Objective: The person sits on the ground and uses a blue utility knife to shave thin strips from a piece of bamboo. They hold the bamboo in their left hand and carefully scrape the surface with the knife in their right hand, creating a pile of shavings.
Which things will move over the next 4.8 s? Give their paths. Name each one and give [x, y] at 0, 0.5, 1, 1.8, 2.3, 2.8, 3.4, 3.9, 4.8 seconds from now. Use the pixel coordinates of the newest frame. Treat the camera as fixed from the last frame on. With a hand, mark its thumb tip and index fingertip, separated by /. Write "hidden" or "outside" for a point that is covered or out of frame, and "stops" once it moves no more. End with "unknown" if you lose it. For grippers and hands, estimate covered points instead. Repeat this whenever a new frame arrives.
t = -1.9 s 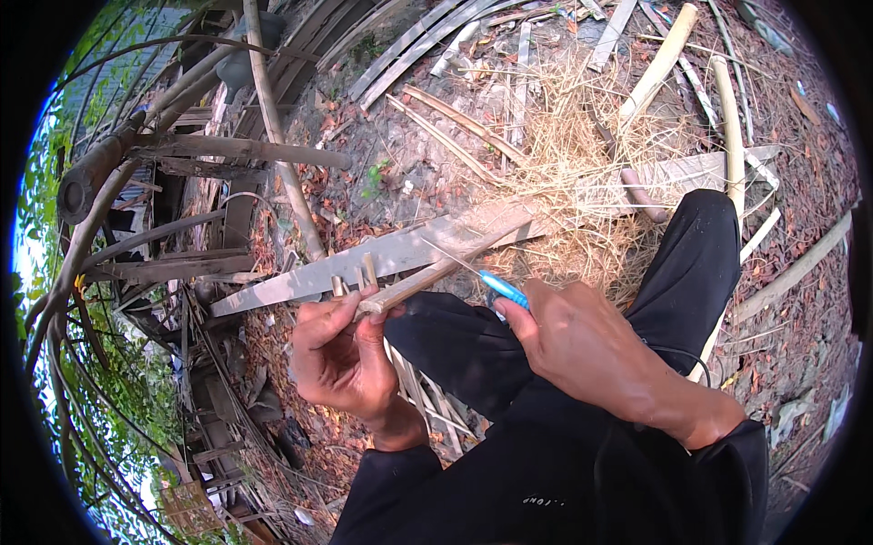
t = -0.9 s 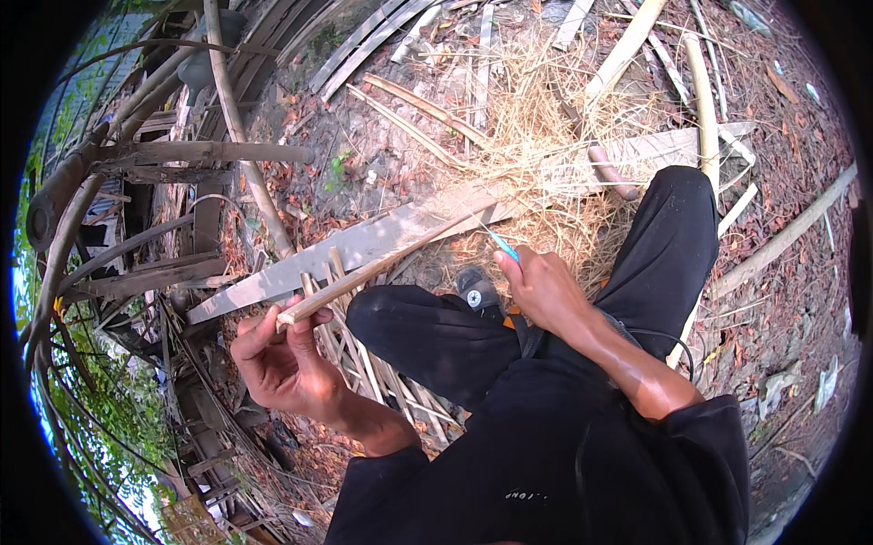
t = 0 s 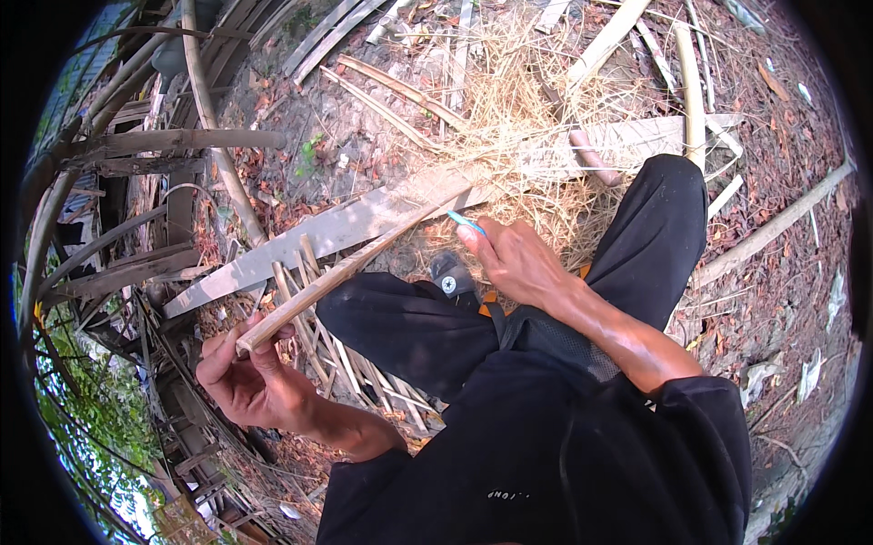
split bamboo piece: [341, 271] [358, 255] [355, 232] [308, 343] [337, 303] [353, 282] [386, 228] [394, 287] [312, 282]
blue utility knife: [460, 219] [465, 216] [435, 206] [486, 226] [438, 234] [445, 227] [481, 193] [508, 206] [405, 218]
left hand: [255, 335]/[232, 337] [264, 340]/[243, 335] [253, 308]/[240, 306] [230, 401]/[221, 405] [256, 382]/[246, 388] [257, 363]/[246, 366] [285, 309]/[271, 307] [292, 381]/[282, 383] [240, 357]/[227, 354]
right hand: [468, 237]/[487, 247] [474, 229]/[492, 243] [446, 217]/[457, 225] [487, 232]/[505, 241] [441, 253]/[463, 249] [458, 235]/[476, 242] [486, 206]/[499, 201] [506, 211]/[521, 215] [411, 221]/[429, 239]

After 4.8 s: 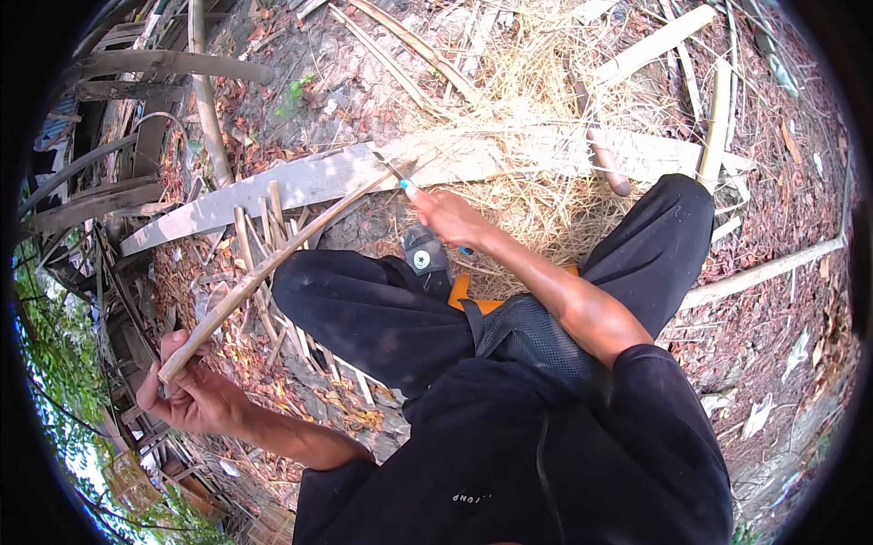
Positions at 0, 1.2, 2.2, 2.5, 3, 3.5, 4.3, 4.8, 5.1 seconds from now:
split bamboo piece: [273, 263] [246, 249] [200, 317] [195, 316] [181, 332] [168, 322] [230, 241] [255, 219] [245, 217]
blue utility knife: [404, 184] [397, 184] [397, 203] [273, 269] [425, 220] [350, 240] [433, 195] [431, 177] [361, 186]
left hand: [170, 372]/[154, 366] [150, 344]/[142, 345] [139, 388]/[129, 393] [139, 382]/[129, 386] [131, 392]/[122, 400] [126, 386]/[116, 394] [138, 329]/[124, 335] [145, 320]/[132, 319] [143, 306]/[137, 307]
right hand: [411, 189]/[428, 215] [394, 207]/[408, 193] [396, 224]/[409, 216] [280, 286]/[317, 295] [429, 236]/[450, 254] [362, 262]/[390, 264] [422, 208]/[447, 215] [420, 180]/[442, 196] [367, 194]/[389, 204]

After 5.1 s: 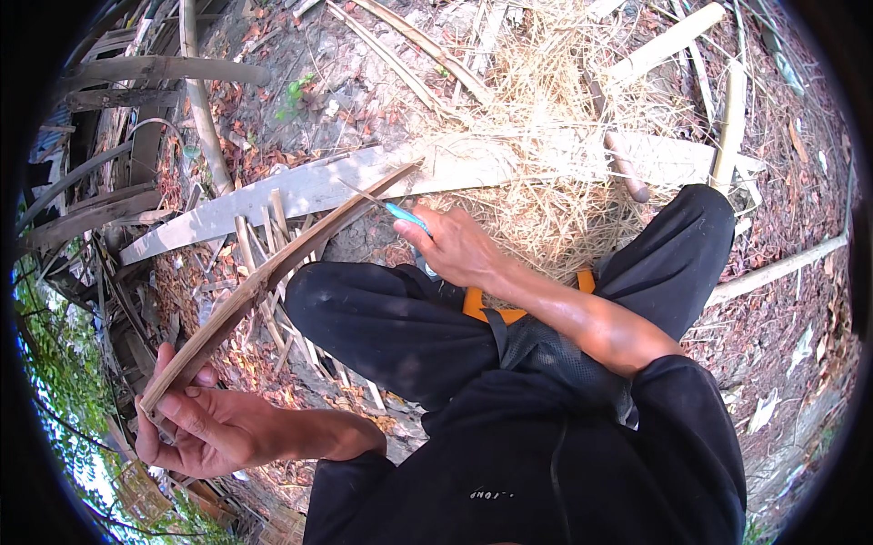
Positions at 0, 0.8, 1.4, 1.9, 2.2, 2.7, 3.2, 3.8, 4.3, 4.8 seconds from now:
split bamboo piece: [267, 275] [266, 285] [253, 299] [240, 313] [243, 322] [253, 315] [221, 357] [240, 352] [227, 307] [221, 314]
blue utility knife: [397, 211] [460, 183] [474, 195] [374, 230] [383, 219] [441, 189] [380, 230] [454, 197] [450, 183] [413, 185]
left hand: [157, 408]/[148, 404] [157, 427]/[143, 424] [145, 431]/[131, 428] [147, 425]/[134, 425] [151, 451]/[136, 449] [147, 454]/[130, 452] [138, 468]/[121, 464] [142, 477]/[122, 469] [118, 433]/[118, 441] [124, 419]/[123, 432]
right hand: [406, 223]/[428, 231] [452, 195]/[472, 199] [469, 198]/[491, 221] [393, 240]/[421, 254] [412, 221]/[439, 228] [433, 208]/[454, 217] [391, 255]/[414, 262] [460, 217]/[478, 219] [448, 201]/[464, 201] [416, 212]/[419, 200]

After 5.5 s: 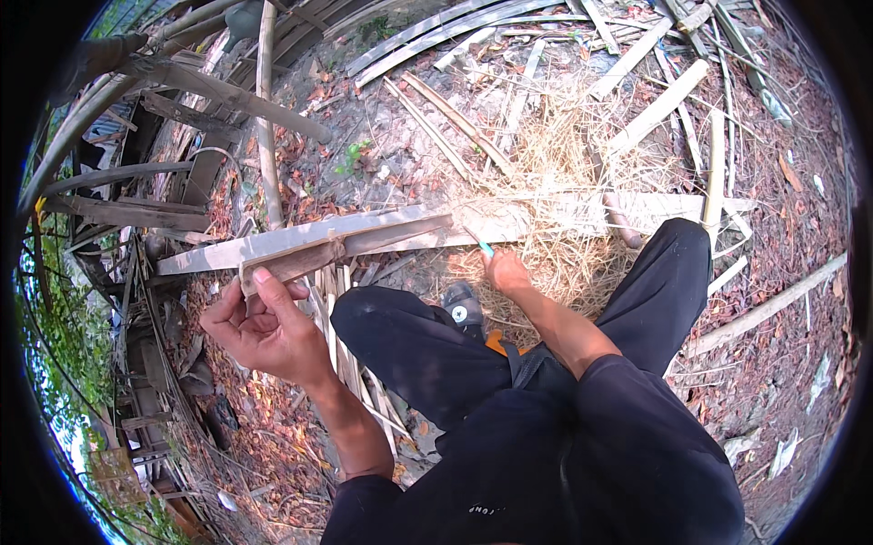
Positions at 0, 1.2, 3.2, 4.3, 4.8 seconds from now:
split bamboo piece: [341, 247] [368, 226] [382, 261] [380, 189] [367, 189]
blue utility knife: [484, 247] [465, 235] [496, 254] [437, 206] [455, 205]
left hand: [262, 271]/[241, 285] [298, 245]/[267, 261] [296, 264]/[264, 287] [312, 193]/[288, 212] [299, 193]/[276, 212]
right hand: [479, 244]/[494, 253] [461, 245]/[476, 257] [484, 248]/[499, 262] [450, 214]/[457, 230] [460, 211]/[468, 230]

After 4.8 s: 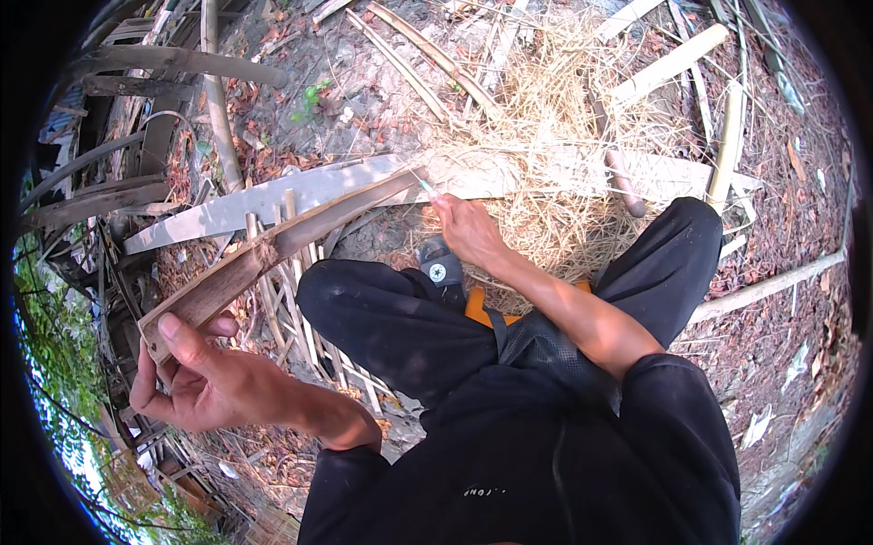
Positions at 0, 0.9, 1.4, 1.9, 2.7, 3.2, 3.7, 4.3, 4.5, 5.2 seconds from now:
split bamboo piece: [273, 248] [260, 322] [299, 315] [260, 344] [269, 397] [260, 403] [263, 425] [277, 365] [275, 380] [286, 339]
blue utility knife: [428, 189] [414, 204] [455, 221] [424, 197] [434, 219] [431, 241] [432, 250] [435, 210] [423, 217] [441, 203]
left hand: [159, 318]/[147, 344] [160, 389]/[145, 413] [182, 378]/[165, 396] [160, 415]/[147, 431] [186, 456]/[175, 464] [188, 448]/[173, 468] [188, 471]/[176, 485] [187, 425]/[172, 443] [189, 441]/[175, 463] [195, 416]/[174, 431]
right hand: [437, 201]/[447, 221] [423, 226]/[437, 220] [465, 230]/[462, 212] [442, 223]/[437, 203] [432, 242]/[443, 227] [423, 260]/[443, 255] [426, 263]/[449, 278] [441, 232]/[450, 213] [434, 242]/[442, 224] [450, 230]/[447, 205]

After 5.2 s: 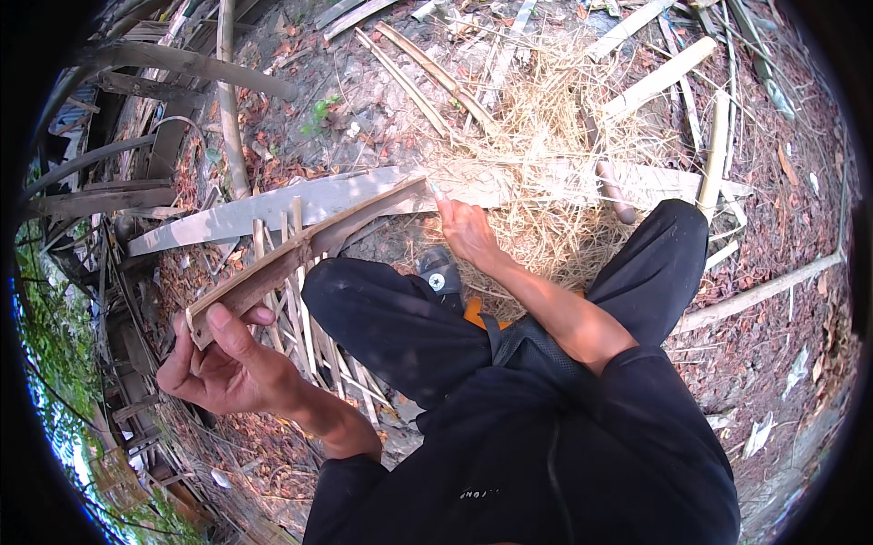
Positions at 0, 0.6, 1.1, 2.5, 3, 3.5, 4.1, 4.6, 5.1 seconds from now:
split bamboo piece: [306, 247] [317, 245] [320, 296] [338, 266] [322, 199] [300, 257] [309, 293] [337, 271] [359, 183]
blue utility knife: [438, 192] [432, 194] [439, 198] [424, 214] [376, 211] [477, 239] [372, 256] [409, 226] [450, 164]
left hand: [210, 306]/[184, 324] [217, 311]/[187, 330] [217, 360]/[186, 377] [231, 338]/[197, 353] [219, 262]/[182, 271] [196, 324]/[158, 340] [205, 349]/[168, 367] [209, 334]/[164, 353] [232, 233]/[190, 248]
right hand: [446, 217]/[443, 195] [432, 210]/[448, 210] [438, 216]/[447, 203] [435, 231]/[456, 249] [398, 220]/[423, 252] [463, 240]/[483, 258] [388, 270]/[417, 285] [435, 241]/[452, 277] [460, 179]/[470, 209]

